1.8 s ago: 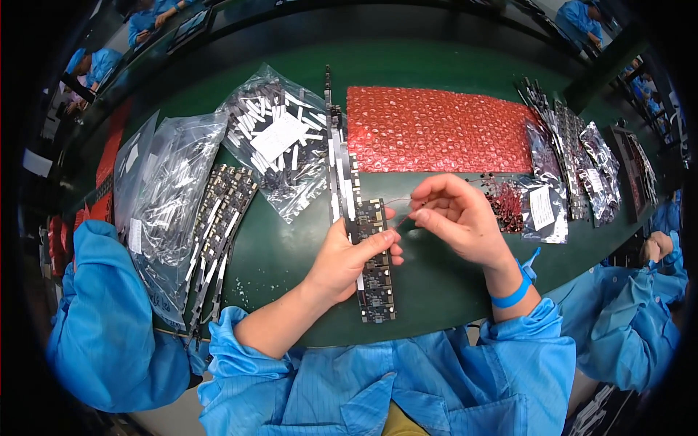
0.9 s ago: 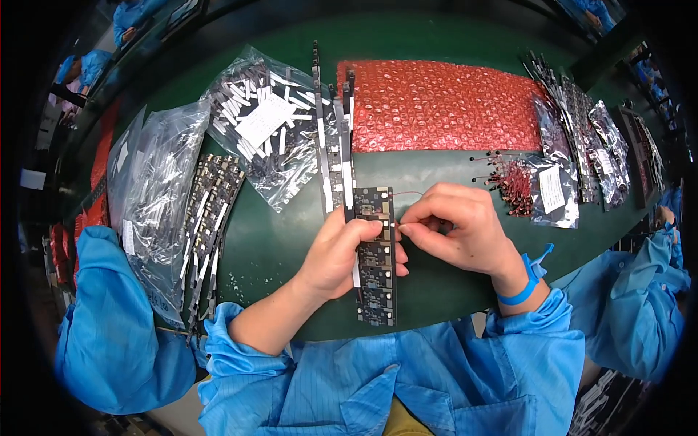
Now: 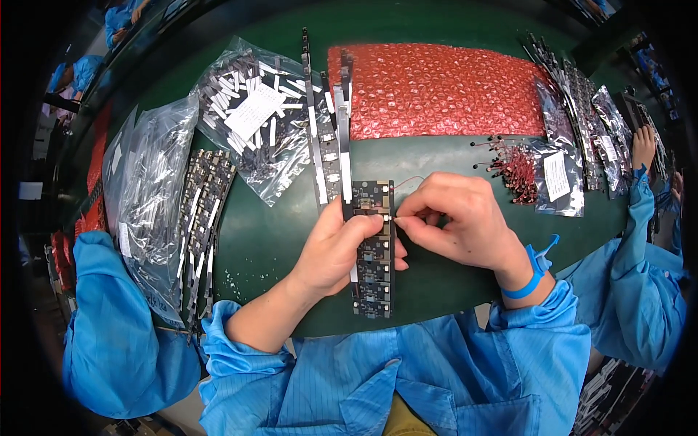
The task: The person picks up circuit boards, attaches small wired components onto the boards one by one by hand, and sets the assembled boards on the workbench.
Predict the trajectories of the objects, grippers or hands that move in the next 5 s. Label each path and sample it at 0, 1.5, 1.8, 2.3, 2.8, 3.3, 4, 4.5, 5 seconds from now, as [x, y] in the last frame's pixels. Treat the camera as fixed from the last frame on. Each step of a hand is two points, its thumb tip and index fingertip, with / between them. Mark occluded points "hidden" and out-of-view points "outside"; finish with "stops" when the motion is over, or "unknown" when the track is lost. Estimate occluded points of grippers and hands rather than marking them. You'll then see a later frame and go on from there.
black circuit board panel with ribbon cables: [373, 249] [375, 239] [365, 228] [364, 228] [364, 223] [365, 226] [363, 224] [367, 227] [369, 228]
small red-wired component: [397, 219] [395, 205] [404, 185] [400, 181] [395, 172] [382, 168] [390, 174] [384, 166] [389, 165]
small red-wired component: hidden hidden hidden hidden [442, 172] [407, 201] [400, 216] [395, 219] [394, 225]
left hand: [379, 219]/[392, 209] [377, 213]/[384, 198] [375, 214]/[382, 192] [377, 213]/[387, 197] [380, 207]/[385, 188] [387, 212]/[387, 192] [386, 217]/[381, 191] [367, 220]/[385, 204] [371, 223]/[384, 205]
right hand: [411, 217]/[411, 215] [398, 208]/[399, 207] [450, 163]/[456, 150] [469, 143]/[473, 135] [461, 141]/[447, 131] [429, 172]/[420, 165] [406, 219]/[408, 207] [410, 217]/[412, 213] [403, 228]/[406, 223]

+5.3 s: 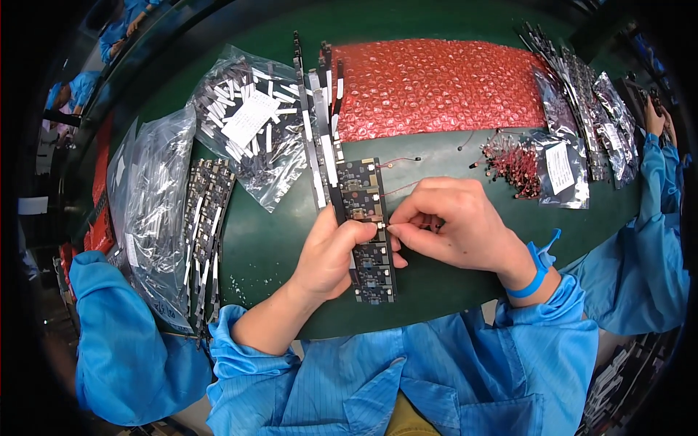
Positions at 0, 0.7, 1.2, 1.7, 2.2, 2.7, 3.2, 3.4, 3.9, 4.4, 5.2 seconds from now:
black circuit board panel with ribbon cables: [368, 230] [372, 231] [372, 229] [337, 192] [327, 185] [342, 194] [343, 195] [342, 195] [351, 197] [357, 200] [362, 203]
small red-wired component: [385, 166] [409, 173] [405, 167] [366, 164] hidden hidden hidden hidden [379, 139] [384, 149] [395, 158]
small red-wired component: [390, 227] [396, 234] [394, 230] [375, 167] [364, 177] [375, 168] [379, 171] [374, 174] [384, 173] [385, 180] [386, 191]
small red-wired component: hidden hidden hidden hidden hidden hidden [385, 197] [385, 204] [383, 208] [387, 218] [385, 220]
left hand: [370, 227]/[382, 206] [380, 236]/[389, 210] [382, 232]/[395, 211] [349, 205]/[350, 161] [343, 190]/[339, 161] [364, 198]/[364, 181] [367, 203]/[366, 187] [369, 206]/[367, 189] [356, 208]/[370, 194] [361, 213]/[369, 193] [365, 220]/[377, 202]
right hand: [400, 228]/[403, 223] [403, 234]/[403, 233] [399, 230]/[404, 232] [425, 162]/[426, 152] [392, 168]/[395, 158] [410, 199]/[414, 191] [408, 196]/[410, 188] [402, 205]/[401, 192] [402, 211]/[399, 203] [413, 217]/[407, 207] [404, 222]/[410, 213]

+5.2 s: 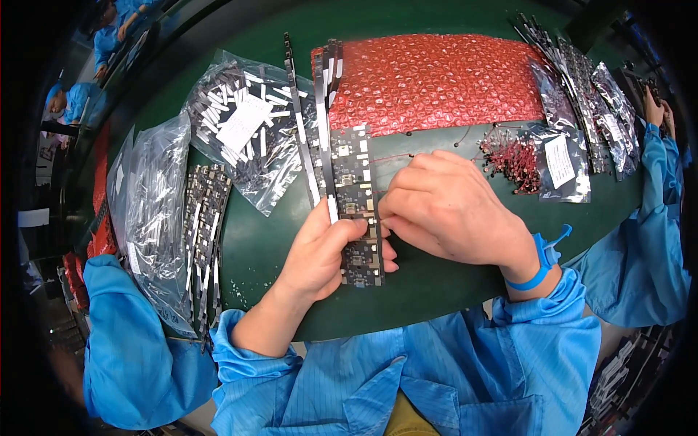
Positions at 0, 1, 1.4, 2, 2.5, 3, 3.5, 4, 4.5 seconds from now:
black circuit board panel with ribbon cables: [358, 205] [356, 206] [352, 199] [352, 199] [354, 180] [348, 178] [336, 175] [331, 176] [328, 172]
small red-wired component: [382, 192] [379, 190] hidden hidden hidden [381, 156] [363, 146] stops
small red-wired component: [381, 221] [378, 219] [377, 219] [377, 220] [378, 192] [389, 170] [375, 163] [370, 171] [373, 164]
small red-wired component: hidden hidden hidden hidden hidden hidden [392, 190] [376, 205] [378, 209]
left hand: [361, 222]/[373, 203] [356, 220]/[373, 204] [361, 220]/[364, 194] [364, 221]/[366, 196] [362, 219]/[367, 189] [357, 209]/[369, 183] [359, 204]/[358, 177] [364, 212]/[359, 186] [361, 209]/[356, 185]
right hand: [400, 223]/[406, 213] [394, 219]/[398, 210] [396, 216]/[400, 212] [387, 218]/[394, 222] [390, 189]/[394, 186] [473, 133]/[472, 124] [399, 187]/[384, 124] [386, 203]/[377, 153] [389, 209]/[389, 202]

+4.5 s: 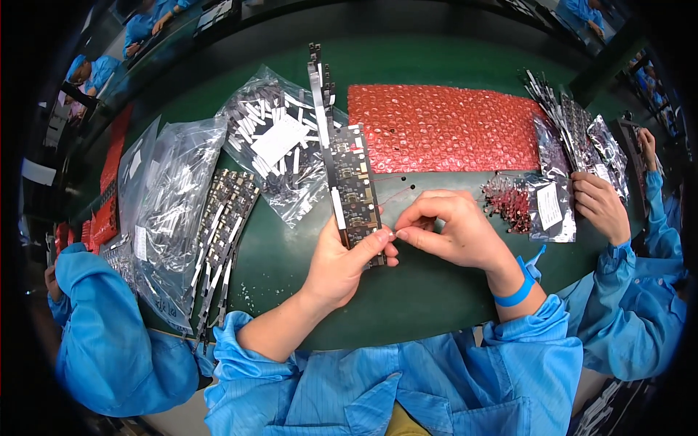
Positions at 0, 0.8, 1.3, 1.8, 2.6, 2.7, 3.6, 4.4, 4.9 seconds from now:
black circuit board panel with ribbon cables: [358, 196] [365, 198] [367, 200] [368, 198] [364, 197] [363, 196] [372, 201] [365, 200] [363, 198]
small red-wired component: [388, 180] [400, 181] [402, 184] [402, 184] [398, 184] [397, 183] [406, 191] [393, 189] [392, 183]
small red-wired component: [396, 195] [405, 199] [406, 202] [408, 202] [405, 203] [403, 201] [406, 206] [396, 196] [394, 192]
left hand: [382, 231]/[378, 211] [371, 233]/[380, 221] [370, 233]/[383, 219] [373, 236]/[382, 223] [372, 235]/[380, 221] [372, 234]/[380, 220] [381, 240]/[386, 231] [365, 223]/[370, 214] [368, 224]/[370, 214]
right hand: [405, 234]/[406, 228] [403, 236]/[405, 232] [403, 239]/[407, 233] [406, 238]/[408, 234] [403, 237]/[405, 234] [403, 235]/[405, 234] [396, 245]/[397, 243] [479, 202]/[483, 194] [482, 196]/[483, 189]

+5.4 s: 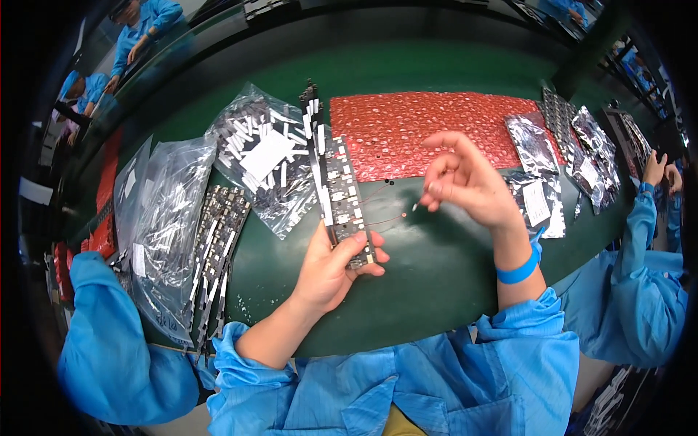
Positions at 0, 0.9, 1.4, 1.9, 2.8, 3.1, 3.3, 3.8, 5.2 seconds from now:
black circuit board panel with ribbon cables: [346, 203] [344, 196] [345, 198] [346, 198] [347, 199] [351, 201] [350, 200] [347, 192] [345, 188]
small red-wired component: [385, 220] [375, 230] [382, 228] [379, 228] [378, 230] [380, 231] [379, 230] [385, 220] [388, 211]
small red-wired component: [421, 201] [383, 243] [381, 252] [378, 254] [379, 256] [380, 257] [379, 256] [380, 250] [381, 242]
left hand: [358, 234]/[356, 217] [373, 244]/[359, 222] [360, 255]/[359, 214] [364, 253]/[363, 222] [363, 257]/[359, 216] [365, 255]/[363, 219] [365, 256]/[362, 219] [372, 249]/[364, 219] [369, 240]/[362, 220]
right hand: [434, 184]/[427, 145] [394, 240]/[392, 233] [394, 252]/[401, 246] [389, 253]/[392, 248] unknown

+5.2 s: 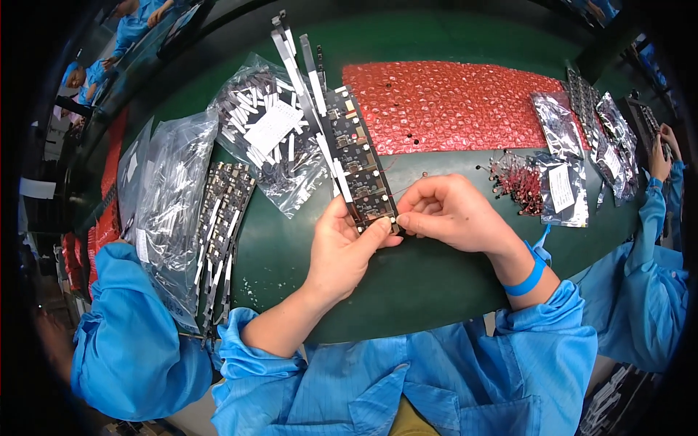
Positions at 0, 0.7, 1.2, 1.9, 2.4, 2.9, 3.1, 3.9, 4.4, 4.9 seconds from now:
black circuit board panel with ribbon cables: [360, 161] [360, 164] [359, 160] [533, 114] [597, 146] [604, 142] stops
bunch of circuit board panels with ribbon cables: [227, 197] [227, 197] [227, 197] [227, 197] [227, 197] [227, 197] [227, 197] [296, 195] [632, 130] [641, 161]
left hand: [386, 219]/[378, 196] [392, 224]/[386, 199] [382, 223]/[371, 201] [398, 255]/[389, 207] [430, 278]/[429, 256] [411, 250]/[404, 231] [332, 207]/[301, 175] [303, 242]/[260, 151] [451, 324]/[474, 307] [357, 204]/[339, 201]
right hand: [405, 218]/[405, 216] [407, 223]/[408, 223] [399, 218]/[398, 208] [502, 157]/[499, 158] [608, 176]/[610, 187] [563, 149]/[572, 139] [440, 175]/[445, 161] [348, 226]/[337, 201] [629, 182]/[628, 172] [647, 204]/[652, 195]

